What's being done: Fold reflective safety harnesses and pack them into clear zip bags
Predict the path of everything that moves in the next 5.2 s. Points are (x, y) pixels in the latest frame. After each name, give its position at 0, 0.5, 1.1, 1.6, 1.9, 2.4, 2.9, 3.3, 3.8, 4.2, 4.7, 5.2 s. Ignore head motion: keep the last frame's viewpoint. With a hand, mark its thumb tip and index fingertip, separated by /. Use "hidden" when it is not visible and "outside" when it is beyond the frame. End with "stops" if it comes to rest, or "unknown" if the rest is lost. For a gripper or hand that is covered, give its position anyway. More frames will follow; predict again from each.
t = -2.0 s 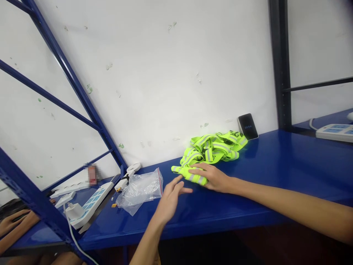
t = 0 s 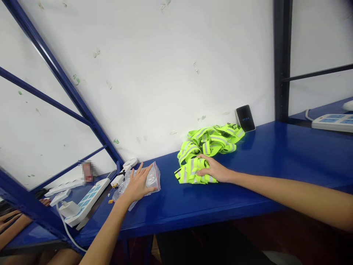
neon yellow reflective harness: (194, 172) (199, 167) (203, 168) (202, 166) (203, 167) (201, 170) (198, 172) (202, 173) (195, 169) (188, 168) (190, 176) (190, 177)
clear zip bag: (143, 181) (168, 169) (182, 170) (181, 166) (184, 169) (183, 168) (182, 170) (186, 168) (184, 167) (185, 169) (188, 174) (188, 176)
left hand: (157, 187)/(153, 164) (187, 184)/(183, 161) (204, 183)/(194, 157) (200, 172)/(191, 154) (204, 176)/(191, 155) (205, 179)/(196, 159) (204, 178)/(195, 158) (204, 179)/(194, 158) (205, 175)/(195, 158) (212, 172)/(198, 148) (195, 154)/(196, 154) (195, 154)/(194, 156)
right hand: (198, 173)/(195, 159) (199, 166)/(197, 155) (202, 163)/(200, 158) (200, 160)/(202, 161) (202, 162)/(198, 158) (201, 159)/(198, 164) (193, 164)/(185, 155) (207, 168)/(192, 155) (194, 165)/(192, 161) (197, 161)/(195, 161) (197, 164)/(192, 156) (209, 161)/(207, 163)

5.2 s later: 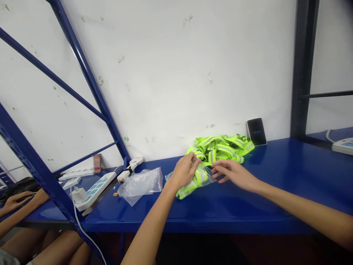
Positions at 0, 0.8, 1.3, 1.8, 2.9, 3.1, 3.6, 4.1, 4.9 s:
neon yellow reflective harness: (193, 182) (193, 192) (195, 194) (197, 195) (197, 195) (196, 195) (196, 191) (202, 185) (198, 189)
clear zip bag: (191, 180) (191, 189) (194, 191) (195, 193) (195, 192) (195, 193) (194, 189) (200, 184) (194, 189)
left hand: (200, 160)/(198, 162) (204, 169)/(201, 169) (205, 173)/(205, 175) (201, 171)/(203, 173) (202, 170)/(203, 174) (203, 172)/(204, 174) (202, 168)/(203, 171) (203, 169)/(205, 159) (203, 169)/(202, 174)
right hand: (213, 170)/(211, 171) (206, 183)/(212, 189) (207, 184)/(213, 193) (205, 178)/(205, 179) (204, 180)/(206, 181) (205, 180)/(206, 182) (210, 176)/(208, 176) (214, 172)/(213, 175) (209, 172)/(207, 175)

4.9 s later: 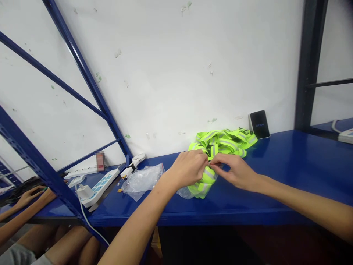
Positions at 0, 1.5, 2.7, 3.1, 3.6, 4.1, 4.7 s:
neon yellow reflective harness: (202, 183) (192, 192) (158, 165) (161, 156) stops
clear zip bag: (199, 183) (190, 191) (159, 165) (161, 156) stops
neon yellow reflective harness: hidden hidden (203, 157) (208, 163) (212, 170) (210, 166) (210, 159)
left hand: (207, 163)/(205, 168) (199, 203)/(194, 208) (164, 169)/(163, 167) (169, 162)/(166, 161) (219, 182)/(216, 163) (207, 171)/(208, 165) (195, 159)/(196, 161)
right hand: (212, 166)/(211, 169) (212, 203)/(211, 209) (200, 163)/(196, 156) (205, 171)/(200, 165) (215, 154)/(214, 150) (221, 169)/(204, 162) (215, 147)/(211, 144)

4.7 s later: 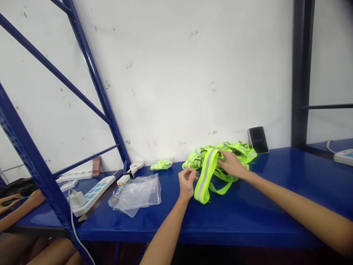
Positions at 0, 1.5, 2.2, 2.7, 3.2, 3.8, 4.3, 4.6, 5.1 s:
neon yellow reflective harness: (211, 171) (211, 176) (212, 187) (210, 181) (207, 163) (206, 174) (209, 175) (200, 178) (204, 177)
left hand: (196, 170)/(198, 172) (193, 148)/(191, 142) (188, 164)/(184, 158) (190, 155)/(186, 147) (193, 134)/(189, 123) (204, 143)/(194, 132) (214, 165)/(212, 165) (205, 176)/(201, 165) (206, 184)/(203, 174)
right hand: (216, 159)/(213, 155) (205, 144)/(212, 122) (200, 157)/(198, 148) (200, 156)/(197, 145) (199, 134)/(197, 118) (201, 132)/(199, 128) (199, 135)/(201, 135) (202, 147)/(198, 136) (215, 143)/(208, 141)

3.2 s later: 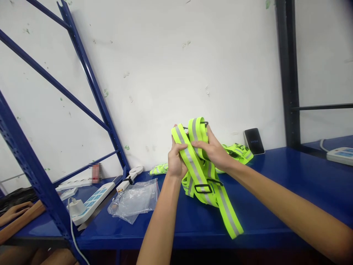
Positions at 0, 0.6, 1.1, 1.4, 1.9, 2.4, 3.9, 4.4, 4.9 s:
neon yellow reflective harness: (201, 168) (202, 179) (205, 179) (197, 182) (201, 181) (206, 178) (192, 190) (203, 177) (204, 173)
left hand: (187, 141)/(184, 130) (199, 148)/(190, 138) (209, 169)/(208, 170) (202, 181)/(198, 169) (203, 188)/(200, 178) (204, 178)/(205, 171) (191, 179)/(192, 176) (210, 167)/(197, 151) unknown
right hand: (193, 140)/(191, 125) (195, 138)/(194, 134) (194, 140)/(196, 140) (197, 152)/(194, 141) (209, 148)/(203, 146) (208, 155)/(201, 150) (207, 185)/(209, 183) (206, 152)/(204, 148) (201, 149)/(199, 154)

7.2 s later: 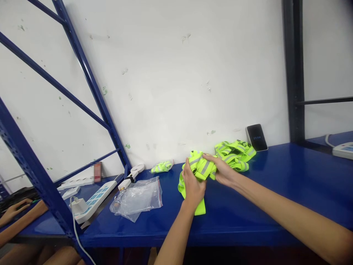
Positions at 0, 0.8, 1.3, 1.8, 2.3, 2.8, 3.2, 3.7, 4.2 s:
neon yellow reflective harness: (197, 174) (202, 178) (203, 175) (209, 174) (206, 177) (207, 181) (207, 172) (209, 162) (208, 153)
left hand: (202, 178)/(188, 159) (206, 182)/(200, 163) (210, 178)/(187, 157) (215, 187)/(209, 165) (204, 183)/(204, 169) (206, 181)/(197, 161) (217, 190)/(207, 164) (210, 181)/(213, 173) (202, 173)/(201, 171)
right hand: (203, 155)/(199, 153) (204, 161)/(203, 162) (202, 161)/(200, 156) (210, 158)/(203, 163) (208, 161)/(205, 161) (206, 177)/(206, 171) unknown

